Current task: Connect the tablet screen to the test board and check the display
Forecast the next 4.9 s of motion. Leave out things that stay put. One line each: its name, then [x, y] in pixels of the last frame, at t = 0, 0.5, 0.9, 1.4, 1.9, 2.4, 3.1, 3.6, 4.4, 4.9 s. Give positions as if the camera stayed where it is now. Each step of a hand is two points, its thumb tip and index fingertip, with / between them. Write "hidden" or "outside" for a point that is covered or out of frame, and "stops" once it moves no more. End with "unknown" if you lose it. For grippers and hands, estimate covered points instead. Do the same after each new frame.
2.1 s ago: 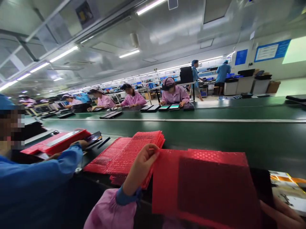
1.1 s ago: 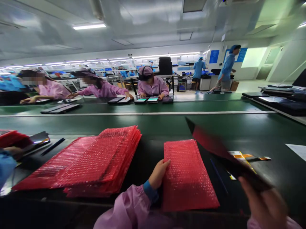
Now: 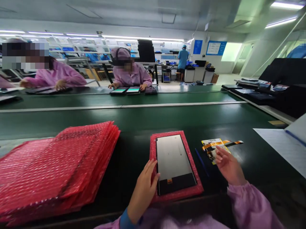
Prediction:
orange flex cable: [223, 144] [221, 145] [202, 154] [178, 160] [181, 160] [180, 154] [178, 154] [176, 155] [176, 155] [177, 157]
left hand: [157, 173]/[158, 163] [158, 176]/[158, 164] [157, 176]/[158, 165] [157, 180]/[161, 174] [166, 190]/[166, 185] [177, 177]/[173, 179] [170, 196]/[174, 183] [169, 196]/[171, 186] [167, 195]/[168, 189] [167, 195]/[170, 190]
right hand: [221, 150]/[218, 147] [211, 150]/[211, 149] [194, 156]/[190, 151] [172, 187]/[165, 182] [175, 199]/[168, 198] [173, 186]/[173, 187] [172, 175]/[171, 174] [171, 176]/[170, 175] [171, 177]/[169, 176] [170, 178]/[169, 180]

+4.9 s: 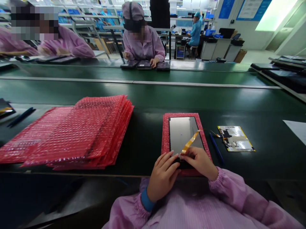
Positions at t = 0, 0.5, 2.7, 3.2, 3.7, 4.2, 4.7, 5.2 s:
tablet screen panel: [185, 141] [185, 141] hidden hidden hidden [176, 152] [176, 151] [177, 140]
orange flex cable: [193, 139] [194, 137] [221, 135] stops
left hand: [177, 169]/[180, 165] [176, 169]/[184, 159] unknown
right hand: [181, 156]/[180, 157] [182, 155]/[180, 157] [230, 131]/[223, 127] [211, 151]/[207, 147] [212, 181]/[203, 162] [223, 178]/[216, 150] [219, 176]/[213, 151] [212, 168]/[208, 145]

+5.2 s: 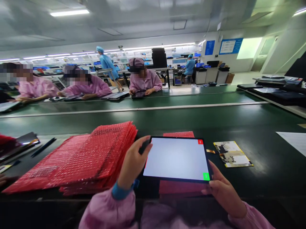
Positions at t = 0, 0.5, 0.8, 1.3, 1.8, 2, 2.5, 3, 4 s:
tablet screen panel: [176, 159] [180, 162] [174, 164] [179, 159] [180, 160] [180, 160] [179, 157] [183, 152] [188, 163]
clear protective film: hidden [179, 160] [184, 168] [178, 162] [180, 162] [180, 162] [183, 170] [194, 202] [195, 205]
left hand: [156, 149]/[154, 141] [171, 167]/[172, 170] [185, 198]/[187, 198] [155, 170]/[155, 170] [155, 170]/[156, 171] [154, 170]/[154, 171] [174, 193]/[177, 198] [163, 187]/[162, 178] [162, 186]/[162, 191]
right hand: [209, 184]/[206, 162] [211, 180]/[207, 160] [206, 179]/[202, 165] [210, 177]/[207, 164] [212, 175]/[207, 163] [214, 180]/[208, 162] [211, 178]/[207, 161] [217, 180]/[213, 160] [228, 187]/[219, 165]

